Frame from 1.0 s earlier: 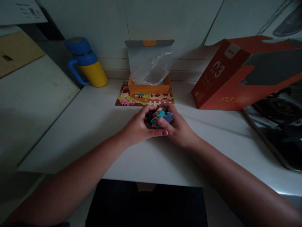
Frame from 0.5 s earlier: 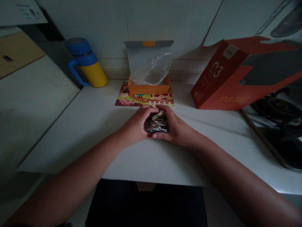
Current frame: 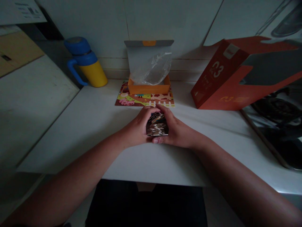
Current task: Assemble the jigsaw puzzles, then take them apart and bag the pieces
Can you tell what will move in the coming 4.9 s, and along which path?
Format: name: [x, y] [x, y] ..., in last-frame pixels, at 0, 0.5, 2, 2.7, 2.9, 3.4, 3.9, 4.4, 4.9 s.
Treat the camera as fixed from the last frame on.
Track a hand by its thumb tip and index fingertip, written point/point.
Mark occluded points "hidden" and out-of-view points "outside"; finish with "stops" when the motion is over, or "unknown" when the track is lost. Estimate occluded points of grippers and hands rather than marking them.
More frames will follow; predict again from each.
left hand: [161, 142]/[162, 113] [160, 141]/[163, 113] [163, 140]/[166, 108] [164, 146]/[166, 105] [160, 152]/[163, 105] [154, 118]/[149, 98] [152, 106]/[145, 86] [149, 103]/[142, 83] [145, 101]/[143, 90]
right hand: [153, 146]/[155, 104] [155, 140]/[156, 104] [153, 147]/[152, 109] [151, 146]/[151, 108] [151, 144]/[151, 109] [152, 143]/[150, 110] [152, 143]/[148, 116] stops

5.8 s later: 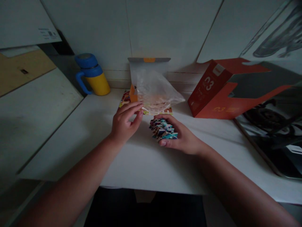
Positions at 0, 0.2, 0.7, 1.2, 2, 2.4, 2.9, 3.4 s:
stack of blue and multicolored puzzle pieces: [163, 129] [170, 122] [170, 120] [169, 121] [167, 124] [165, 121] [162, 125] [162, 126]
clear plastic bag: [157, 93] [159, 96] [152, 102] [146, 106] [149, 111] [154, 119] [155, 126] [155, 126]
left hand: [142, 113]/[146, 107] [145, 116]/[147, 114] [153, 126]/[155, 126] [154, 130]/[152, 124] [155, 131]/[150, 137] [165, 145]/[163, 149] [171, 157]/[171, 156] [124, 101]/[133, 106]
right hand: [159, 146]/[156, 119] [163, 136]/[165, 112] [160, 132]/[168, 107] [160, 133]/[162, 110] [163, 134]/[159, 114] [158, 131]/[161, 110] [154, 137]/[157, 114] [155, 138]/[157, 114]

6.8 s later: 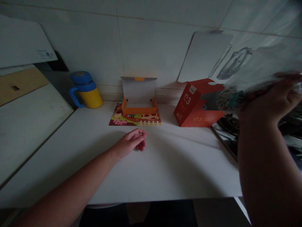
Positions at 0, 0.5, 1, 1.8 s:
clear plastic bag: [252, 81] [228, 87] [220, 96] hidden
left hand: [147, 135]/[146, 137] [147, 136]/[145, 138] [146, 137]/[146, 138] [121, 123]/[118, 121]
right hand: [299, 72]/[273, 76] [246, 80]/[243, 78] [232, 89]/[242, 80] [153, 128]/[151, 121]

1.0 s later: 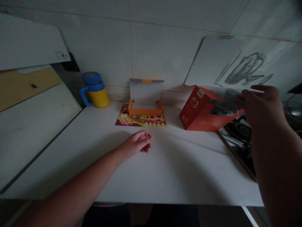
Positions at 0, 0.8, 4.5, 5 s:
farm picture jigsaw puzzle: [142, 119] [142, 119] [143, 140] [143, 140]
left hand: [153, 138]/[152, 139] [127, 123]/[124, 121] [137, 134]/[135, 134] [137, 135]/[135, 135]
right hand: [242, 93]/[253, 85] [159, 130]/[157, 122] unknown

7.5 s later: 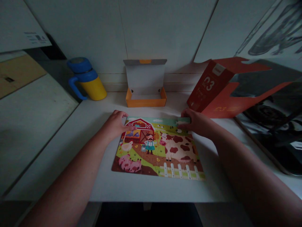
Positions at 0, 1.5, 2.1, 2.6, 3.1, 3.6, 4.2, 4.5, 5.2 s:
farm picture jigsaw puzzle: [157, 146] [157, 146] [157, 151] [158, 151] [158, 151] [158, 152] [158, 152] [158, 153] [157, 155]
pale green and red puzzle pieces: [127, 120] [138, 120] [139, 123] [138, 123] [139, 123] [136, 118] [147, 125] [147, 126] [145, 122]
pale green puzzle pieces: [184, 121] [177, 121] [174, 123] [174, 123] [172, 124] [165, 130] [163, 126] stops
left hand: [136, 127]/[128, 117] [142, 125]/[141, 120] [143, 128]/[139, 120] [143, 129]/[139, 121] [145, 126]/[142, 122] [144, 119]/[141, 118] [152, 129]/[150, 122] [151, 131]/[149, 123] [151, 127]/[148, 120]
right hand: [179, 126]/[182, 119] [172, 124]/[174, 122] [168, 127]/[172, 121] [168, 127]/[172, 122] [162, 129]/[164, 125] [157, 137]/[155, 128] [156, 132]/[161, 124] [156, 134]/[159, 123] [157, 132]/[161, 125]

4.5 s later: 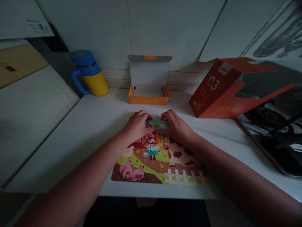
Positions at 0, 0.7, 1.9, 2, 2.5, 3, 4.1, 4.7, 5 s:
farm picture jigsaw puzzle: [159, 151] [159, 152] [160, 152] [160, 152] [160, 152] [160, 152] [160, 152] [155, 141] [154, 142]
pale green and red puzzle pieces: [149, 123] [147, 119] [150, 128] [151, 130] [143, 146] [144, 163] [130, 123] [126, 122] [128, 122]
pale green puzzle pieces: [164, 125] [165, 124] [169, 129] [169, 129] [182, 137] [202, 202] [175, 131] [178, 123] [177, 122]
left hand: [153, 129]/[151, 121] [153, 125]/[150, 117] [156, 133]/[157, 129] [156, 133]/[158, 130] [148, 164]/[147, 153] [147, 186]/[148, 170] [138, 127]/[132, 126] [134, 125]/[127, 123] [133, 126]/[128, 119]
right hand: [158, 131]/[161, 120] [159, 129]/[163, 123] [165, 136]/[166, 129] [165, 135]/[166, 129] [185, 155]/[177, 148] [246, 216]/[205, 217] [171, 141]/[170, 135] [172, 130]/[178, 124] [172, 130]/[175, 119]

